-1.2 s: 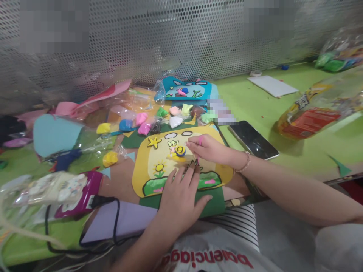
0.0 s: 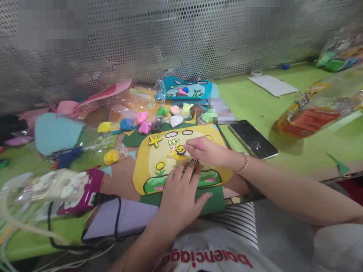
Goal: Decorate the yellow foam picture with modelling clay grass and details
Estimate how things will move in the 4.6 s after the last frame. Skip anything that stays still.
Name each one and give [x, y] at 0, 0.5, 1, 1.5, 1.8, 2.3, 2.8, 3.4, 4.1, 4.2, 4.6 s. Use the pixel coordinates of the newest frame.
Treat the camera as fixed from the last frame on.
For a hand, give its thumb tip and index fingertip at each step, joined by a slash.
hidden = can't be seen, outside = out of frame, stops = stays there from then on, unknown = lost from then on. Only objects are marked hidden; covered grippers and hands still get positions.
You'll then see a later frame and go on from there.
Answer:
left hand: [209, 192]/[200, 167] [210, 192]/[201, 166] [210, 192]/[201, 168] [208, 192]/[198, 169] [209, 192]/[200, 168] [210, 192]/[200, 166] [209, 191]/[200, 165] [208, 192]/[198, 167] [207, 191]/[197, 167] [206, 192]/[197, 167] [204, 192]/[195, 173]

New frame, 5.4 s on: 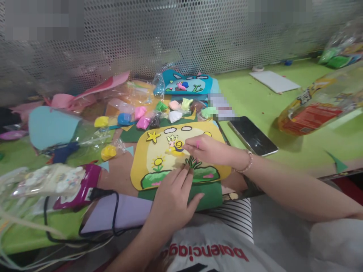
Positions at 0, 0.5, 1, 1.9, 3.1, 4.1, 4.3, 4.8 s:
pink clay modelling tool: [196, 144] [196, 150] [196, 151] [198, 135] [174, 176] [171, 177] stops
yellow foam picture: [180, 155] [180, 155] [180, 155] [180, 156] [161, 169] stops
left hand: [200, 192]/[194, 172] [200, 192]/[193, 172] [203, 185]/[194, 164] [200, 192]/[193, 169] [167, 196]/[158, 173] stops
right hand: [183, 148]/[196, 153] [182, 151]/[196, 155] [183, 150]/[197, 155] [195, 139]/[186, 132] [179, 177]/[174, 179] [183, 177]/[185, 185] stops

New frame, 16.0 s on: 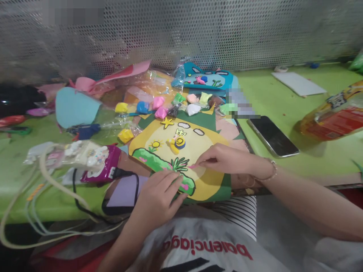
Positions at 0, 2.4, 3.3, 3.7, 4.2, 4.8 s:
pink clay modelling tool: [199, 164] [208, 152] [203, 145] [204, 139] [268, 105] [287, 116]
yellow foam picture: [179, 158] [179, 158] [185, 148] stops
left hand: [183, 192]/[184, 181] [174, 197]/[181, 189] [195, 180]/[200, 173] stops
right hand: [202, 165]/[194, 171] [212, 155]/[213, 163] [211, 149]/[199, 151] [213, 146]/[206, 148] [255, 123]/[256, 112] [260, 131]/[282, 115]

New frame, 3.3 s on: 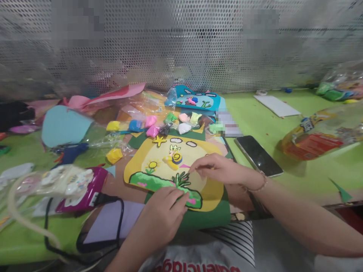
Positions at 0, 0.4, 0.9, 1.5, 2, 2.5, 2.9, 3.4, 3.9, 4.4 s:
pink clay modelling tool: [193, 167] [193, 161] [251, 128] [270, 137] [267, 149] [256, 150] [212, 177] [202, 167] [198, 172] [197, 174]
left hand: [184, 207]/[190, 197] [184, 206]/[190, 197] [184, 207]/[189, 197] [184, 207]/[189, 198] [184, 207]/[190, 198] [184, 207]/[189, 198] [187, 209]/[190, 199] [185, 205]/[182, 190] [185, 204]/[183, 194] [185, 204]/[183, 196]
right hand: [201, 171]/[189, 173] [202, 169]/[195, 171] [242, 144]/[242, 133] [248, 151]/[266, 136] [273, 161]/[260, 147] [260, 157]/[243, 148] [204, 171]/[189, 178] [193, 170]/[191, 178] [193, 177]/[189, 183] [193, 179]/[187, 186]

